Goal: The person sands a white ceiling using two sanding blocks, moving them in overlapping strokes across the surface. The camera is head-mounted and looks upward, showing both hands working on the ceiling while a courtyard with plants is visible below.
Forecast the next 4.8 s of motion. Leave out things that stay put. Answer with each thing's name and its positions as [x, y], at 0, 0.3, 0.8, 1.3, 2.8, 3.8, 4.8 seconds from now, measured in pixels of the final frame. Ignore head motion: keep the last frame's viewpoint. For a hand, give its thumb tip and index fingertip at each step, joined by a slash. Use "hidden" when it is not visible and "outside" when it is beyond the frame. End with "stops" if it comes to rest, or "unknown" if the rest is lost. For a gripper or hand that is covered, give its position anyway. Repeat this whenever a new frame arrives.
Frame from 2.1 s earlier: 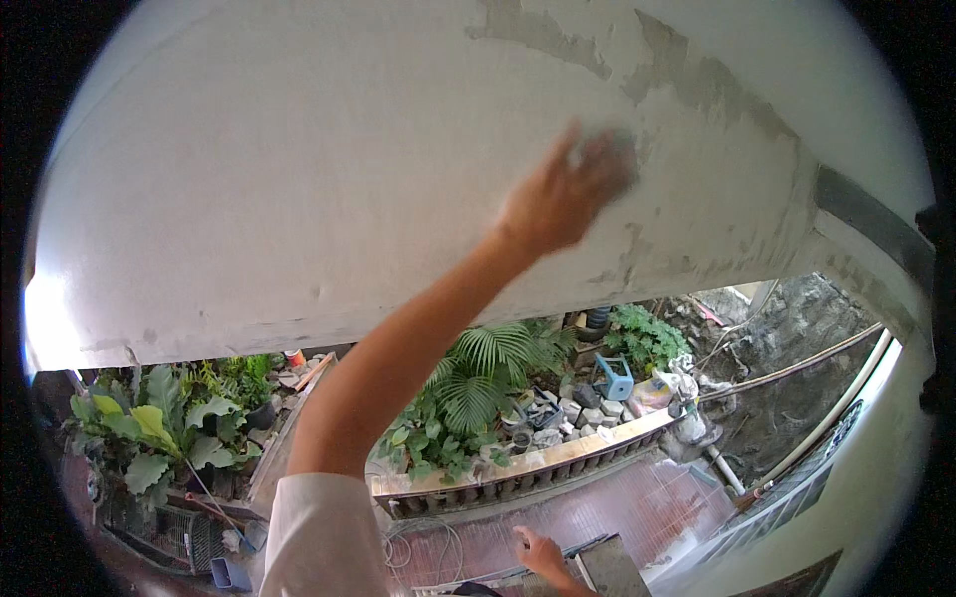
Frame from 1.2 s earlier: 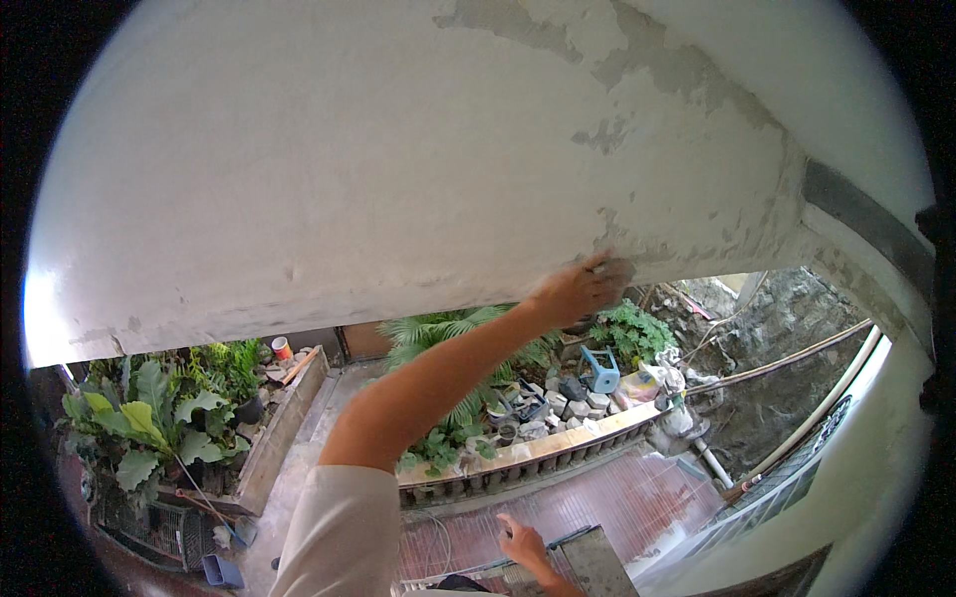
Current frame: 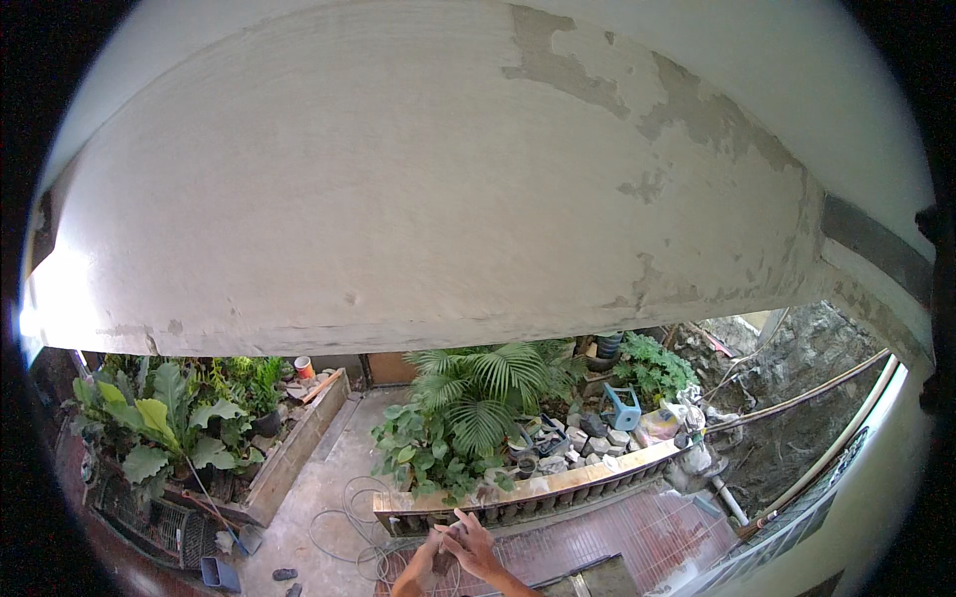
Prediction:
gray sanding pad: [453, 533] [454, 540] [583, 385] [596, 274] [657, 89] [611, 62] [691, 121]
reddish-brown folded sandpaper: [445, 546] [429, 555] [377, 499] [241, 284] [247, 333] [251, 345] [249, 347]
left hand: [443, 532]/[457, 533] [451, 558]/[447, 552] [388, 501]/[391, 484] [226, 270]/[226, 233] [243, 310]/[232, 275] [246, 322]/[239, 290] [237, 320]/[231, 288]
right hand: [441, 539]/[455, 512] [454, 529]/[456, 513] [581, 403]/[578, 405] [551, 289]/[582, 252] [630, 77]/[658, 60] [585, 76]/[598, 39] [670, 112]/[692, 100]

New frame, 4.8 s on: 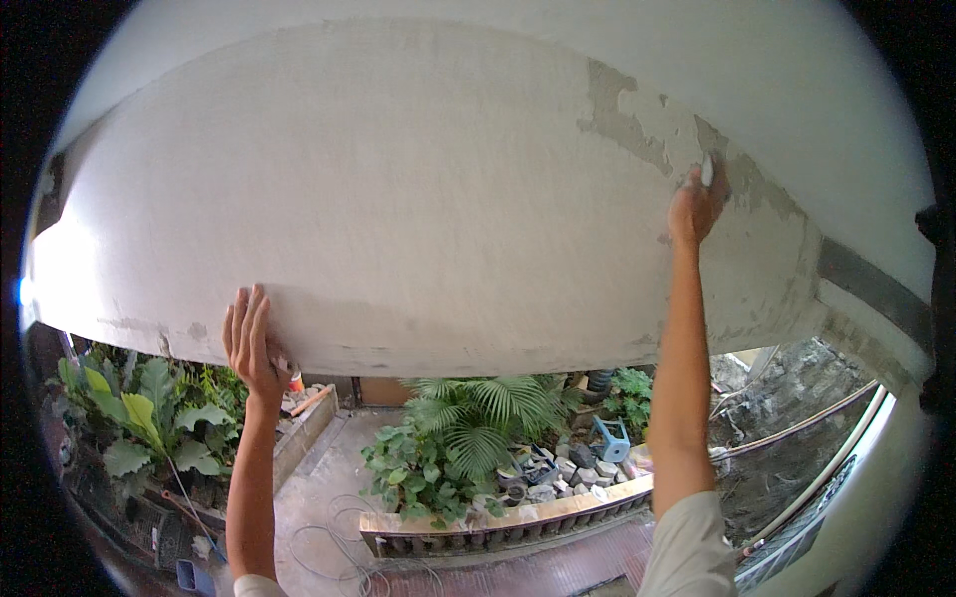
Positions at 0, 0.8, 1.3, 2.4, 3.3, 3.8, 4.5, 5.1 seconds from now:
gray sanding pad: [713, 175] [709, 213] [476, 84] [574, 98] [333, 317] [315, 335] [290, 286] [464, 105]
reddish-brown folded sandpaper: [279, 360] [304, 286] [345, 281] [256, 305] [249, 335] [249, 339] [235, 337] [235, 336]
left hand: [268, 330]/[264, 296] [295, 261]/[305, 223] [347, 257]/[362, 214] [243, 278]/[254, 237] [243, 310]/[240, 270] [240, 314]/[235, 277] [227, 310]/[216, 282] [225, 311]/[216, 281]
right hand: [696, 166]/[715, 155] [691, 194]/[714, 191] [462, 121]/[463, 69] [524, 116]/[540, 72] [370, 344]/[326, 355] [349, 364]/[296, 356] [320, 323]/[272, 312] [446, 153]/[423, 108]

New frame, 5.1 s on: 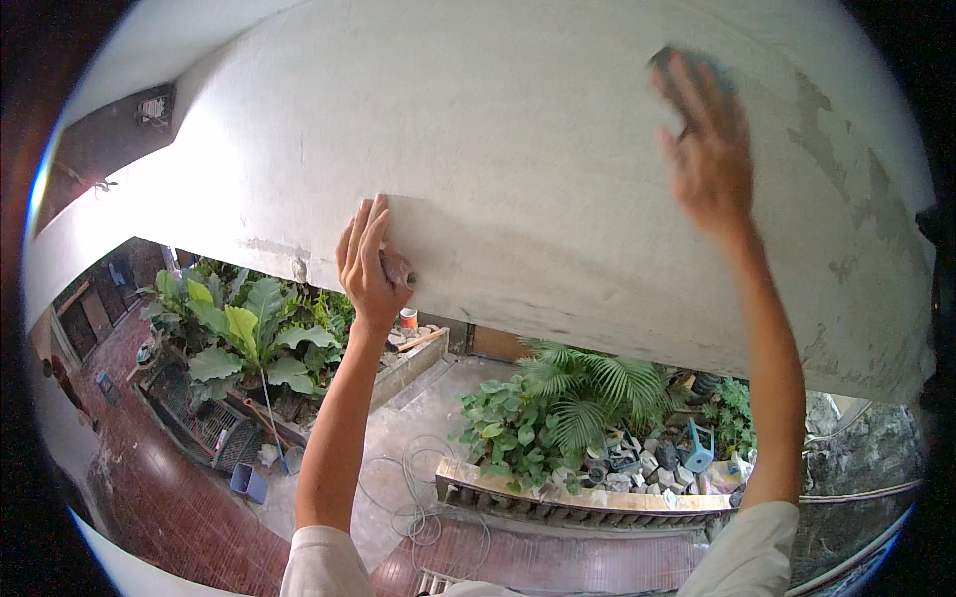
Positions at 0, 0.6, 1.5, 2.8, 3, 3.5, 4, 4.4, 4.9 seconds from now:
gray sanding pad: [690, 84] [660, 81] [623, 196] [773, 246] [695, 270] [758, 302] [774, 316] [722, 318] [739, 332]
reddish-brown folded sandpaper: [397, 270] [401, 273] [545, 30] [572, 29] [571, 29] [559, 26] [545, 37] [556, 32] [555, 41]
left hand: [388, 243]/[384, 210] [393, 247]/[400, 214] [549, 31]/outside [575, 10]/[568, 8] [578, 9]/[571, 6] [555, 12]/[554, 11] [559, 9]/[550, 15] [560, 13]/[551, 20] [565, 19]/[556, 23]
right hand: [664, 126]/[651, 76] [632, 121]/[632, 66] [608, 254]/[594, 196] [728, 256]/[757, 218] [654, 304]/[666, 252] [717, 309]/[745, 276] [736, 311]/[771, 289] [678, 329]/[706, 293] [702, 333]/[740, 316]

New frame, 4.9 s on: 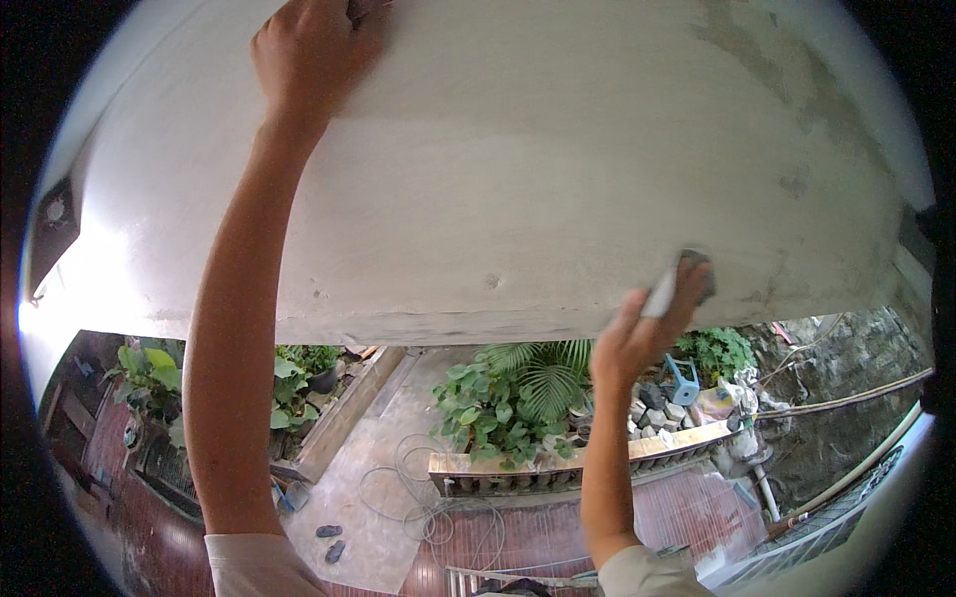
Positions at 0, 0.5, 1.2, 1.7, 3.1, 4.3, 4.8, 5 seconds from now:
gray sanding pad: [684, 281] [716, 274] [643, 280] [674, 297] [623, 227] [452, 244] [428, 242] [526, 180]
reddish-brown folded sandpaper: [364, 9] outside outside outside [402, 36] [348, 381] stops
left hand: outside outside outside outside [406, 18]/outside [352, 354]/[354, 318] [340, 351]/[345, 325] [345, 350]/[347, 324]
right hand: [638, 291]/[682, 261] [681, 280]/[718, 255] [608, 308]/[637, 261] [634, 318]/[666, 278] [568, 273]/[584, 218] [486, 303]/[425, 287] [463, 295]/[398, 274] [519, 245]/[467, 200]

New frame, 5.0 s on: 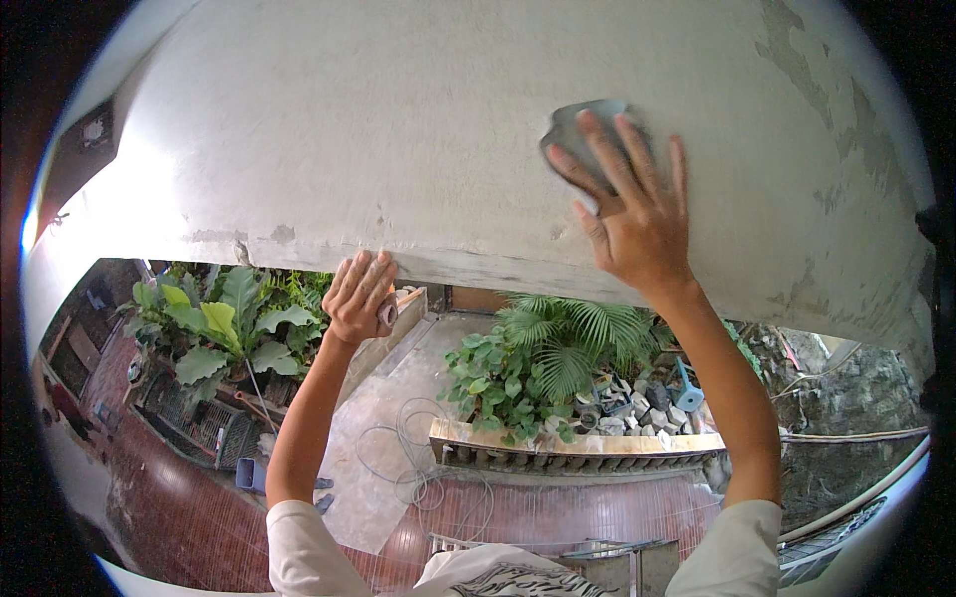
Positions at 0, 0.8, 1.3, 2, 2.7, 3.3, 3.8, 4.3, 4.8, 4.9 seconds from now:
gray sanding pad: [592, 146] [446, 137] [733, 232] [311, 216] [795, 296] [768, 311] [788, 314] [747, 291] [426, 239] [356, 232]
reddish-brown folded sandpaper: [387, 313] [394, 308] [318, 265] [385, 254] [475, 244] [512, 247] [514, 257] [482, 335] [408, 470] [407, 483]
left hand: [384, 288]/[390, 262] [393, 291]/[390, 270] [334, 255]/[316, 209] [495, 330]/[492, 285] [488, 231]/[503, 170] [508, 239]/[538, 180] [516, 237]/[533, 190] [475, 322]/[494, 281] [414, 467]/[395, 442] [411, 480]/[391, 458]
right hand: [575, 205]/[539, 153] [434, 213]/[397, 159] [694, 255]/[716, 210] [349, 251]/[311, 244] [770, 289]/[794, 270] [736, 303]/[760, 290] [760, 306]/[782, 297] [712, 306]/[729, 274] [438, 288]/[404, 253] [381, 277]/[332, 251]

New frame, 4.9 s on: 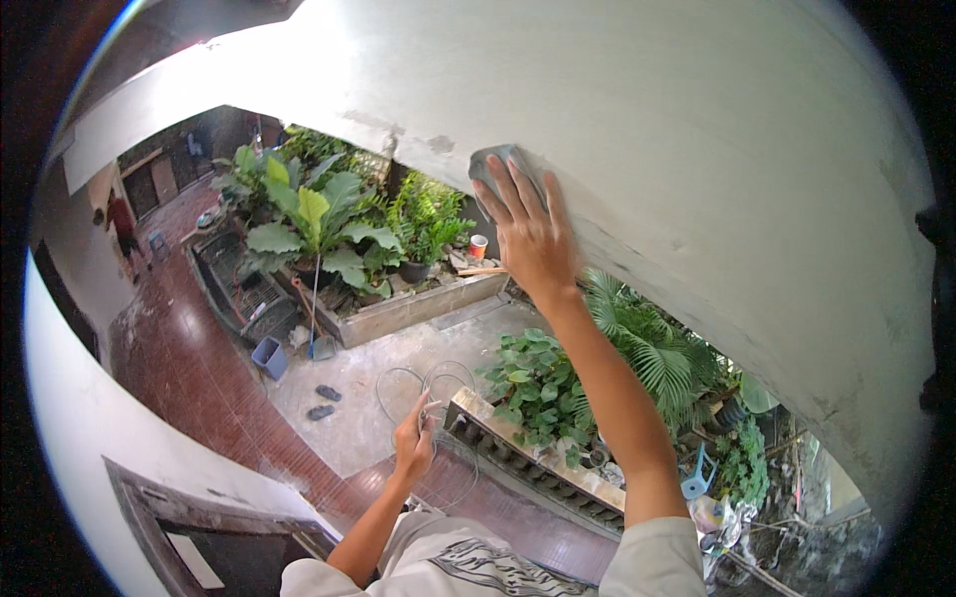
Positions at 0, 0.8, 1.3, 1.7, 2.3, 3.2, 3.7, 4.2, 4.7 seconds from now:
gray sanding pad: [502, 176] [463, 165] [496, 185] [484, 182] [455, 166] [481, 189] [447, 169] [434, 158] [523, 218]
reddish-brown folded sandpaper: [424, 419] [398, 426] [396, 424] [414, 425] [400, 421] [425, 412] [441, 414] [418, 415] [406, 431]
left hand: [429, 419]/[423, 391] [402, 424]/[395, 399] [397, 421]/[393, 397] [416, 422]/[414, 401] [403, 416]/[401, 395] [429, 408]/[430, 390] [444, 408]/[446, 391] [421, 409]/[424, 393] [410, 426]/[415, 414]
right hand: [504, 224]/[474, 182] [479, 201]/[444, 178] [498, 221]/[469, 193] [490, 219]/[465, 192] [465, 204]/[443, 175] [495, 227]/[466, 190] [455, 200]/[435, 168] [444, 190]/[421, 155] [534, 259]/[509, 213]

